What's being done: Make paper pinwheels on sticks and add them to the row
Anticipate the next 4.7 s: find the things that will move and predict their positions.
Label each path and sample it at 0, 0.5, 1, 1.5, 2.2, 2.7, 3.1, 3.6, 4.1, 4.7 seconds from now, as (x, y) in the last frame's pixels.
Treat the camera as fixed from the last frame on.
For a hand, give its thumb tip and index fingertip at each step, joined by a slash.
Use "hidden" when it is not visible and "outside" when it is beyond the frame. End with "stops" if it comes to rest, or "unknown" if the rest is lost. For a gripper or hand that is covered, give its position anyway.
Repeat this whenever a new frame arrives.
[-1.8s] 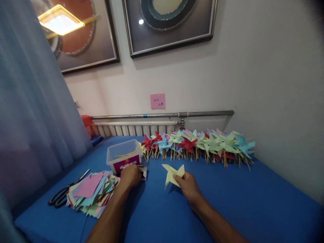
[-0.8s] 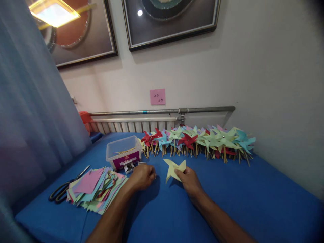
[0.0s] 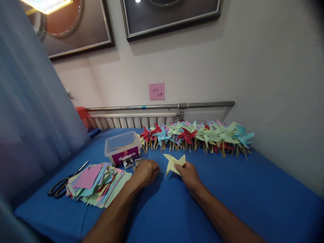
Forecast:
left hand: (156, 171)/(158, 174) (156, 177)/(160, 179) (159, 174)/(157, 178) (157, 180)/(158, 183) (168, 167)/(168, 169) (165, 167)/(166, 170) stops
right hand: (174, 163)/(172, 163) (174, 163)/(172, 164) (174, 163)/(172, 163) (174, 162)/(172, 162) (169, 163)/(169, 161) (167, 165)/(166, 163) (167, 165)/(165, 163) (167, 165)/(168, 164) stops

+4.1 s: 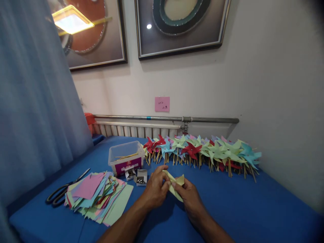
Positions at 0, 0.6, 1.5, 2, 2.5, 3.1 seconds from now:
left hand: (167, 183)/(169, 184) (168, 182)/(170, 184) (163, 173)/(163, 173) (172, 183)/(166, 183) unknown

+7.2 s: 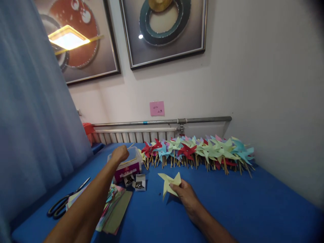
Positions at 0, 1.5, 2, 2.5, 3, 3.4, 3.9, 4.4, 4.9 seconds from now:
pale yellow paper pinwheel: (170, 184) (178, 176) (176, 176) (176, 177) (175, 178) (174, 179) (178, 176) (175, 178) (175, 180)
thin wooden stick: hidden (162, 173) (163, 176) (159, 177) (158, 175) (160, 178) (160, 173) (167, 182) hidden
right hand: (168, 183)/(168, 180) (176, 176)/(178, 176) (175, 176)/(177, 177) (174, 177)/(177, 176) (173, 178)/(175, 177) (172, 179)/(174, 177) (175, 176)/(179, 177) (173, 178)/(175, 176) (173, 178)/(175, 177)

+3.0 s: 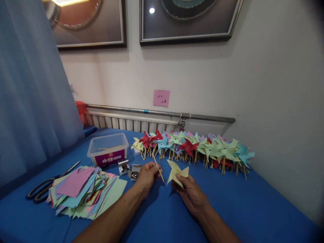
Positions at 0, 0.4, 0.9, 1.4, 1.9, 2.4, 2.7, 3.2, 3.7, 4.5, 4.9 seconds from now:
thin wooden stick: (158, 168) (159, 170) (161, 166) (167, 176) hidden hidden hidden hidden hidden hidden hidden
left hand: (162, 164)/(159, 168) (159, 167)/(162, 166) (161, 168)/(163, 173) (166, 176)/(168, 180) (166, 177)/(168, 183) (166, 178)/(167, 185) (166, 178)/(167, 184) (166, 178)/(167, 183) (166, 177)/(166, 184) (166, 179)/(167, 184) (165, 180)/(167, 185)

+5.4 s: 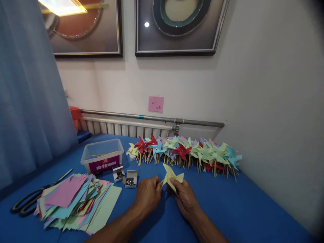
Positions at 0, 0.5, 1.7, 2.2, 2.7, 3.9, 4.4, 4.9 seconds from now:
pale yellow paper pinwheel: (172, 178) (171, 179) (171, 179) (170, 179) (170, 179) (170, 178) (171, 176) (175, 170)
right hand: (169, 177)/(171, 177) (168, 178)/(169, 177) (167, 178)/(169, 176) (167, 178)/(169, 178) (167, 178)/(170, 177) (168, 177)/(169, 176) (169, 175)/(171, 175) (176, 171)/(176, 171)

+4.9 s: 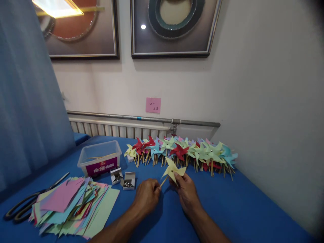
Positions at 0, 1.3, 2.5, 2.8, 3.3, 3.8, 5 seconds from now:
pale yellow paper pinwheel: (173, 170) (167, 165) (168, 165) (167, 165) (170, 167) (167, 165) (164, 160)
thin wooden stick: (164, 182) (161, 179) (162, 179) (162, 179) (161, 182) (161, 182) (159, 176)
small metal thumbtack: (173, 171) (167, 165) (168, 165) (167, 165) (170, 167) (167, 166) (164, 160)
left hand: (158, 187)/(160, 191) (163, 184)/(160, 188) (162, 185)/(161, 188) (161, 186)/(161, 189) (159, 187)/(161, 190) (161, 186)/(161, 190) (161, 182)/(157, 185)
right hand: (173, 171)/(174, 171) (170, 173)/(170, 179) (166, 175)/(167, 183) (168, 174)/(169, 181) (181, 167)/(179, 173) (178, 168)/(176, 173) (169, 174)/(170, 174)

